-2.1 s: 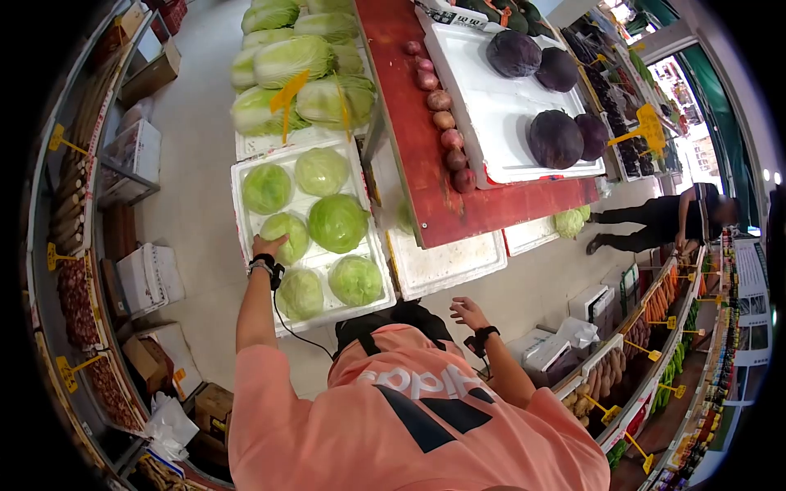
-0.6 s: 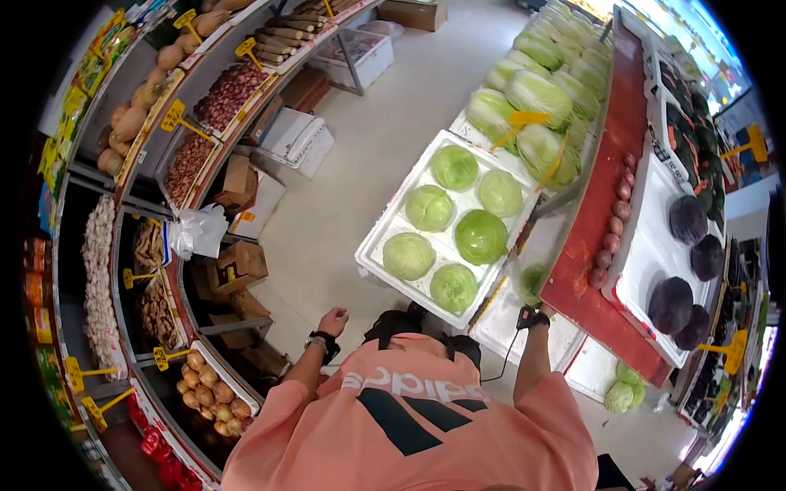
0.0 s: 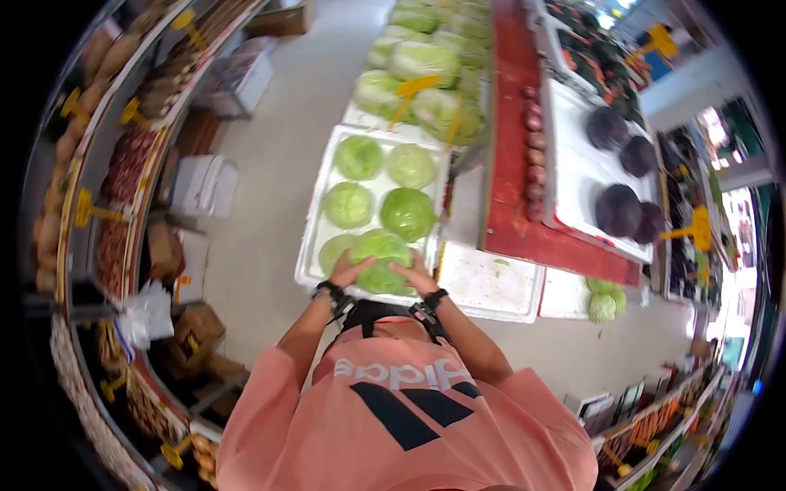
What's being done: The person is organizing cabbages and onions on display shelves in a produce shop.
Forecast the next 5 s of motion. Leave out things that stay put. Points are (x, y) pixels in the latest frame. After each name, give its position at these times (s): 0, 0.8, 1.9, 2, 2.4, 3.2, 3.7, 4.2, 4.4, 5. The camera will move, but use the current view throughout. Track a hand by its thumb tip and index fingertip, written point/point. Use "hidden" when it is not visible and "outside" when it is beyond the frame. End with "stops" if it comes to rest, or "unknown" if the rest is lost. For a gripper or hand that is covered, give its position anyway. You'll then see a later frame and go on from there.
round green cabbage: (381, 260) (375, 235) (369, 233) stops
small red onion: (536, 211) (536, 211) (534, 211) (534, 211) (510, 242) (284, 367) (244, 348) (206, 262) (187, 230) (150, 179)
left hand: (374, 260)/(371, 249) (373, 234)/(362, 222) (542, 224)/(547, 204) (542, 220)/(546, 204) (526, 260)/(519, 239) (296, 367)/(286, 361) (249, 350)/(240, 346) (209, 265)/(198, 256) (193, 229)/(184, 224) (151, 172)/(147, 176)
right hand: (389, 265)/(402, 249) (462, 319)/(467, 312) (509, 335)/(508, 330) (506, 333)/(505, 329) (495, 322)/(492, 317) (459, 270)/(464, 247) (466, 241)/(477, 225) (462, 229)/(468, 220) (464, 228)/(469, 220) (424, 267)/(430, 254)

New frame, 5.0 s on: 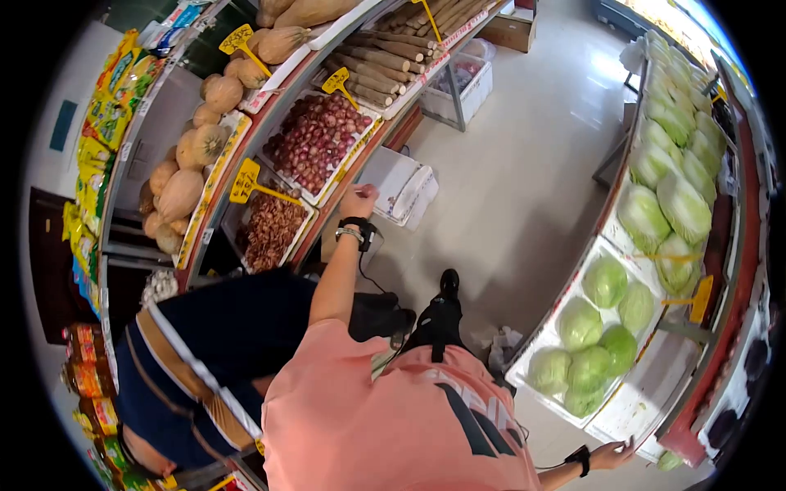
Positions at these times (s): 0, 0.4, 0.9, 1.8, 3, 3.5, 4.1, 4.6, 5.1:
small red onion: (365, 193) (328, 167) hidden hidden hidden hidden hidden hidden hidden
small red onion: (702, 411) (702, 411) (702, 411) (702, 411) (653, 217) (519, 127) (338, 136) (336, 140) hidden
left hand: (373, 190)/(362, 190) (334, 166)/(322, 164) (335, 168)/(322, 162) (505, 211)/(508, 207) (619, 211)/(629, 192) (521, 139)/(518, 121) (342, 133)/(334, 137) (336, 140)/(327, 137) (379, 130)/(380, 125)
right hand: (625, 443)/(633, 437) (552, 367)/(556, 355) (550, 288)/(549, 278) (699, 381)/(704, 389) (645, 226)/(672, 218) (525, 138)/(525, 109) (422, 117)/(415, 97) (444, 123)/(441, 102) (602, 121)/(617, 106)

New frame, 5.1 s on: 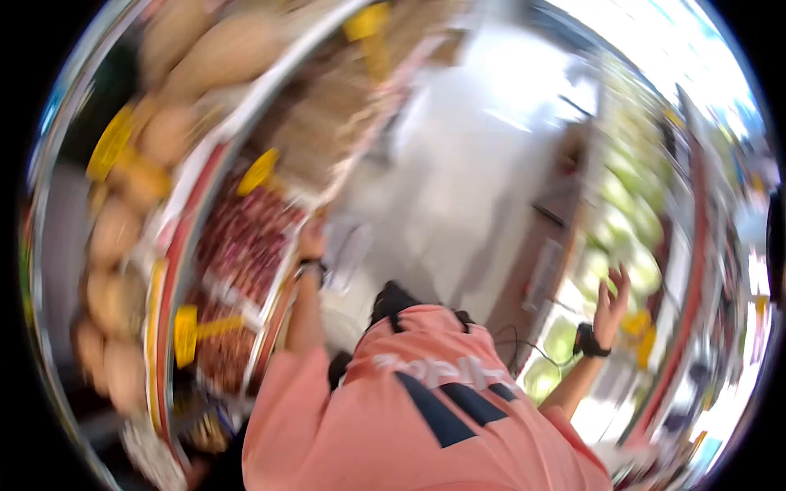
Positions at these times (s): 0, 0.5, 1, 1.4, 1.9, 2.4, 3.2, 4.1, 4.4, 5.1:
small red onion: (670, 422) (670, 422) (656, 414) (656, 413) (670, 346) (417, 269) hidden hidden hidden hidden
left hand: (321, 227)/(321, 219) (443, 263)/(442, 260) (475, 270)/(475, 267) (454, 274)/(453, 271) (464, 279)/(461, 270) (417, 290)/(406, 268) (309, 219)/(298, 209) (359, 252)/(342, 247) (374, 252)/(356, 244) (389, 280)/(373, 268)
right hand: (604, 283)/(621, 265) (672, 444)/(675, 448) (655, 416)/(659, 417) (655, 413)/(657, 419) (669, 340)/(673, 341) (412, 286)/(415, 269) (439, 274)/(441, 255) (589, 407)/(590, 406) (654, 423)/(656, 424) (663, 404)/(667, 406)

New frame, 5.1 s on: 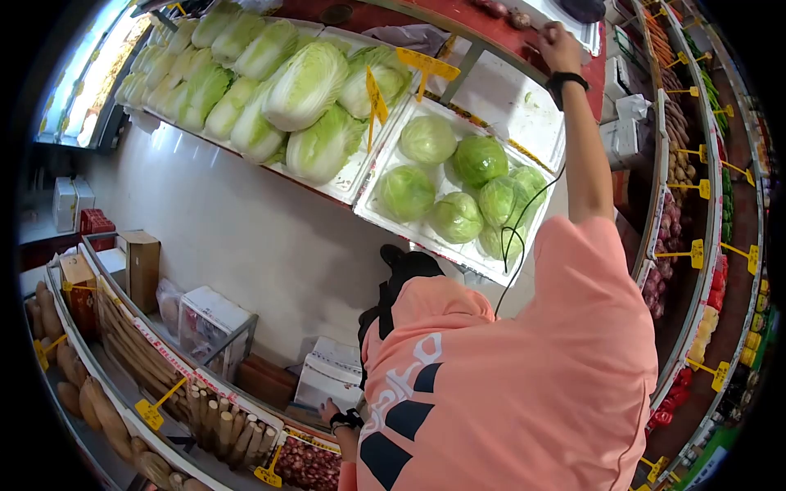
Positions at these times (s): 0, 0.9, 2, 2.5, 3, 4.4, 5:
small brownish onion: (551, 33) (294, 416) (325, 467) hidden hidden hidden hidden
small pinkish onion: (519, 20) (519, 20) (519, 20) (519, 20) (519, 20) (401, 162) (303, 438)
left hand: (328, 397)/(321, 403) (313, 422)/(296, 423) (323, 467)/(324, 472) (322, 453)/(322, 458) (289, 392)/(277, 394) (308, 357)/(290, 353) (309, 445)/(295, 448)
right hand: (540, 34)/(546, 26) (302, 419)/(287, 420) (297, 404)/(290, 401) (286, 374)/(279, 367) (367, 141)/(365, 116) (395, 171)/(399, 162) (304, 431)/(296, 425)

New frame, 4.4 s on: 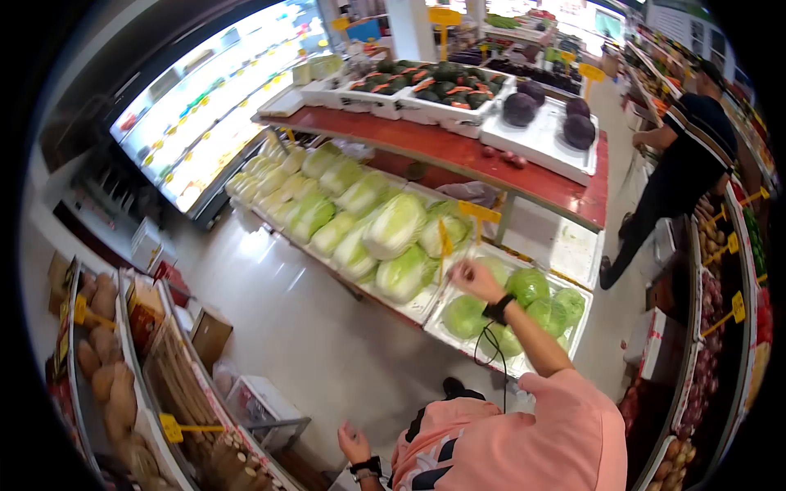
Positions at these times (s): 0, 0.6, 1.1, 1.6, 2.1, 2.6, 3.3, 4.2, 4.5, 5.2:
small pinkish onion: (458, 273) outside outside hidden hidden hidden hidden hidden hidden hidden
small red onion: (518, 161) hidden hidden hidden hidden hidden (513, 162) (387, 308) (322, 462) outside
left hand: (361, 430)/(346, 423) outside outside outside outside (360, 466)/(363, 464) (341, 442)/(346, 440) (340, 427)/(326, 420) (334, 466)/(316, 462) outside
right hand: (454, 277)/(457, 273) (334, 488)/(327, 483) outside (337, 477)/(334, 475) (340, 358)/(336, 350) (510, 238)/(505, 228) (512, 171)/(511, 152) (390, 311)/(382, 291) (330, 460)/(318, 446) (331, 490)/(321, 482)

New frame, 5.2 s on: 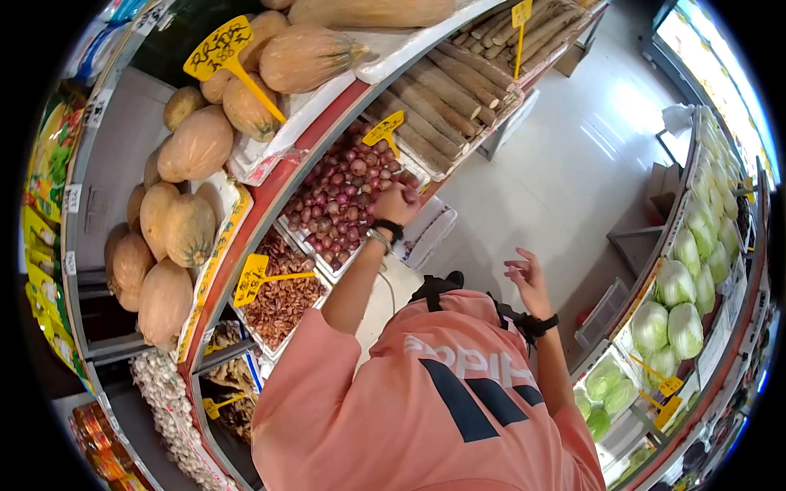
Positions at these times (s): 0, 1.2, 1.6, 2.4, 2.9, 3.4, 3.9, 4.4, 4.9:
small red onion: hidden hidden (685, 442) (701, 437) (648, 360) (544, 302) (373, 202) (358, 193) hidden
left hand: (416, 200)/(405, 193) (467, 258)/(462, 262) (490, 280)/(485, 279) (552, 286)/(548, 277) (613, 340)/(617, 325) (539, 311)/(541, 293) (381, 203)/(367, 200) (366, 194)/(352, 187) (466, 241)/(466, 233)
right hand: (512, 269)/(517, 250) (698, 426)/(702, 428) (679, 445)/(683, 446) (699, 434)/(702, 438) (638, 356)/(644, 351) (537, 309)/(543, 294) (522, 297)/(530, 276) (557, 313)/(567, 299) (654, 347)/(665, 342)

